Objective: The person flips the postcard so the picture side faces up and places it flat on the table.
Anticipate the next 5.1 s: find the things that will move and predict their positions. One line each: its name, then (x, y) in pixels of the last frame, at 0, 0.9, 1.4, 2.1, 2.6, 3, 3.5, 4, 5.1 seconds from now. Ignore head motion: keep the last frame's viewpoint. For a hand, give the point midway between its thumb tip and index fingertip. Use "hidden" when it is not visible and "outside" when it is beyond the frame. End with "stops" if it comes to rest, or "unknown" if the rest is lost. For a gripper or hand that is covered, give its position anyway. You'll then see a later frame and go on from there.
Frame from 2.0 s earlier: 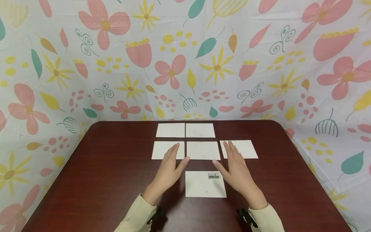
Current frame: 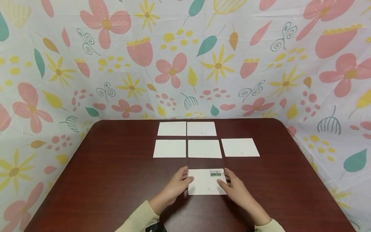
green postcard with white back: (207, 182) (209, 180) (208, 177) (206, 164) (206, 161) (207, 162) (208, 166) (210, 171) (208, 174)
left hand: (196, 172) (194, 170) (195, 172) (193, 162) (190, 160) (192, 161) (194, 165) (197, 169) (198, 173)
right hand: (227, 175) (233, 171) (233, 168) (233, 160) (235, 158) (235, 159) (234, 162) (235, 166) (231, 173)

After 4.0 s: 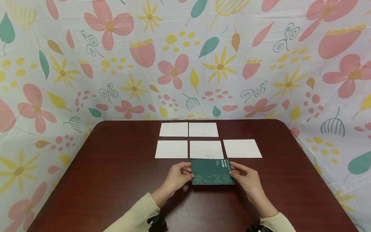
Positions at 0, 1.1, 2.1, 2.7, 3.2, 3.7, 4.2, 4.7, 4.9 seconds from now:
green postcard with white back: (212, 172) (209, 174) (206, 175) (201, 174) stops
left hand: (199, 170) (200, 174) (199, 176) (182, 156) (168, 142) (163, 140) stops
right hand: (237, 167) (233, 174) (231, 172) (215, 158) (201, 143) (193, 139) (191, 143) stops

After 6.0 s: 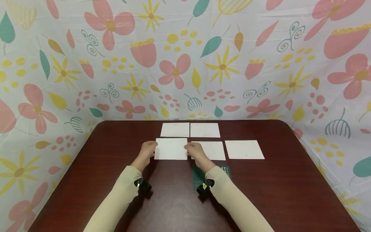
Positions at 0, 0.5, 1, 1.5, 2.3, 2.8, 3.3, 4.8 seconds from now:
red postcard with white back: (171, 149) (171, 143) (170, 139) (172, 136) (172, 140) (172, 145) (172, 149) (171, 149)
left hand: (162, 144) (161, 136) (158, 134) (157, 134) (161, 139) (163, 143) (164, 147) (171, 145)
right hand: (192, 145) (192, 140) (192, 136) (195, 133) (194, 137) (193, 143) (192, 147) (202, 139)

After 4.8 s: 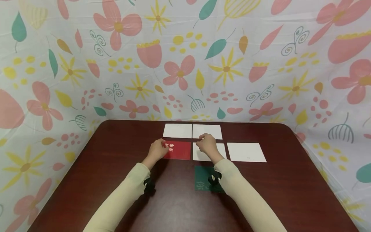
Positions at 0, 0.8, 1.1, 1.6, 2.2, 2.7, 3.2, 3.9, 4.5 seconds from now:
blue postcard with large lettering: (209, 151) (209, 151) (209, 152) (209, 152) (209, 151) (209, 149) (208, 143) (207, 140) (208, 144)
left hand: (174, 145) (198, 145) (199, 146) (200, 147) (199, 147) (199, 146) (198, 141) (196, 138) (198, 145)
right hand: (204, 140) (228, 143) (229, 145) (230, 147) (232, 147) (232, 145) (232, 139) (234, 136) (232, 142)

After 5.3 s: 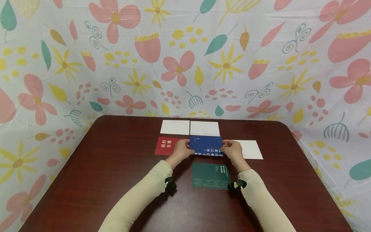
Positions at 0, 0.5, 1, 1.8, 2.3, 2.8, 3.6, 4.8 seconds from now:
left hand: (199, 146) (199, 149) (199, 150) (209, 145) (231, 148) (233, 151) (235, 148) (233, 144)
right hand: (228, 145) (226, 147) (226, 148) (240, 143) (264, 145) (267, 149) (267, 147) (267, 140)

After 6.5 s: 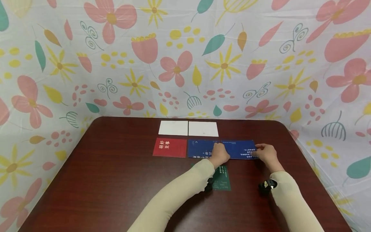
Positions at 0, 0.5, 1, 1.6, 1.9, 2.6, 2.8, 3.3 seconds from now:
left hand: (233, 156) (234, 158) (234, 148) (216, 134) (201, 127) (174, 119) (169, 120) (165, 121)
right hand: (261, 150) (260, 150) (258, 146) (230, 129) (218, 125) (198, 120) stops

